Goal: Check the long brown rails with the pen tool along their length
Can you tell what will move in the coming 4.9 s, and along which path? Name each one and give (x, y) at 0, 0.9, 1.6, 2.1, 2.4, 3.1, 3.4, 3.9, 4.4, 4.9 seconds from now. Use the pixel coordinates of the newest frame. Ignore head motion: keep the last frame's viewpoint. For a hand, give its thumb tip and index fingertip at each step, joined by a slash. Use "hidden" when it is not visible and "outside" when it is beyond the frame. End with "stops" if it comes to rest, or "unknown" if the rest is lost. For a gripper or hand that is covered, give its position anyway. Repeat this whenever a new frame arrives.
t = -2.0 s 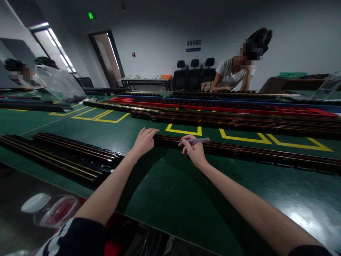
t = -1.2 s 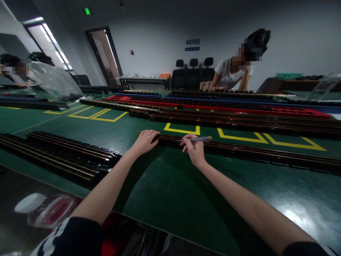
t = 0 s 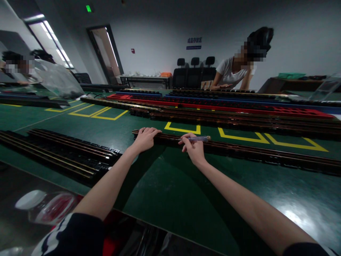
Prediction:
long brown rail: (250, 152) (246, 152) (246, 152) (246, 152) (246, 152) (241, 150) (239, 150) (234, 149) stops
pen tool: (196, 139) (201, 138) (201, 138) (203, 138) (203, 138) (196, 138) (193, 139) (193, 138) (197, 137) (200, 138)
left hand: (152, 137)/(162, 132) (158, 139)/(161, 133) (158, 138)/(161, 134) (158, 138)/(161, 134) (158, 138)/(161, 134) (153, 137)/(162, 133) (151, 137)/(161, 133) (146, 137)/(154, 133) (148, 137)/(157, 130) (156, 138)/(159, 133)

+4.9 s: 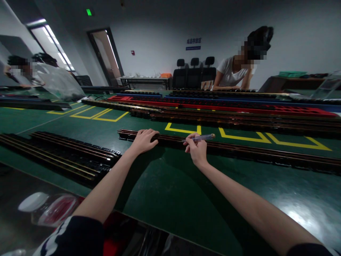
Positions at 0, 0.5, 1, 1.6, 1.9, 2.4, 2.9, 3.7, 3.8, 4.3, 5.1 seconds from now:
long brown rail: (234, 150) (235, 150) (235, 149) (235, 149) (233, 149) (232, 149) (232, 150) (232, 150) (232, 150) (232, 150) (225, 150)
left hand: (157, 139)/(160, 134) (160, 140)/(160, 134) (156, 139)/(160, 135) (155, 139)/(162, 136) (154, 139)/(160, 136) (155, 140)/(163, 134) (158, 141)/(163, 135) (166, 142)/(162, 136) (166, 141)/(162, 136) (166, 141)/(162, 137) (156, 140)/(165, 135)

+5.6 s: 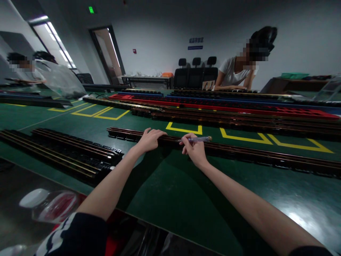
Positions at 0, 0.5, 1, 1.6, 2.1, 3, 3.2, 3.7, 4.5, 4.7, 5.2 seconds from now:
left hand: (155, 139)/(167, 136) (154, 139)/(164, 135) (155, 138)/(164, 135) (163, 142)/(164, 136) (165, 143)/(164, 136) (164, 142)/(163, 136) (164, 142)/(164, 135) (164, 142)/(164, 136) (164, 141)/(164, 136) (164, 140)/(164, 136) (159, 139)/(168, 136)

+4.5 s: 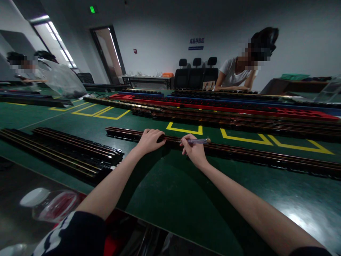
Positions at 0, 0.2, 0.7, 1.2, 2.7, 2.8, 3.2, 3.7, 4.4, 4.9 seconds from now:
long brown rail: (221, 150) (221, 150) (218, 150) (215, 149) stops
left hand: (165, 141)/(164, 136) (164, 140)/(165, 136) (160, 139)/(168, 136) stops

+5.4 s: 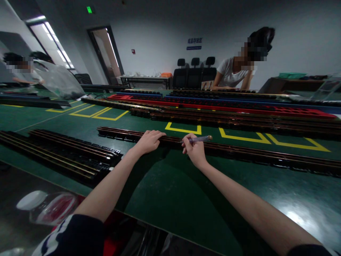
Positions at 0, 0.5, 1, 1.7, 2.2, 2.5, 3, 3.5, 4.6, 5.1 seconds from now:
long brown rail: (213, 149) (212, 148) (212, 148) (212, 148) (212, 149) (212, 148) (213, 149) (210, 148) (203, 147) (203, 148)
left hand: (157, 140)/(165, 136) (157, 140)/(166, 136) (157, 140)/(165, 135) (157, 139)/(165, 135) (157, 139)/(165, 135) (163, 141)/(165, 136) (166, 142)/(165, 136) (162, 141)/(167, 136) (156, 139)/(165, 136) (155, 139)/(164, 136)

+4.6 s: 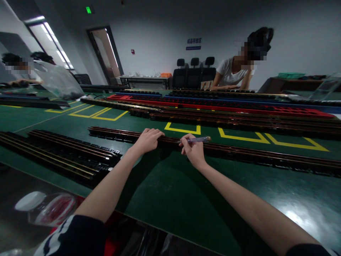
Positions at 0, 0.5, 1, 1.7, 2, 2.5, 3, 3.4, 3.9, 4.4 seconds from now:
left hand: (155, 139)/(164, 136) (154, 139)/(163, 136) (159, 141)/(163, 137) (166, 143)/(164, 137) (166, 144)/(164, 136) (165, 144)/(164, 136) (165, 145)/(165, 137) (165, 144)/(165, 136) (166, 145)/(165, 137) (166, 147)/(165, 136)

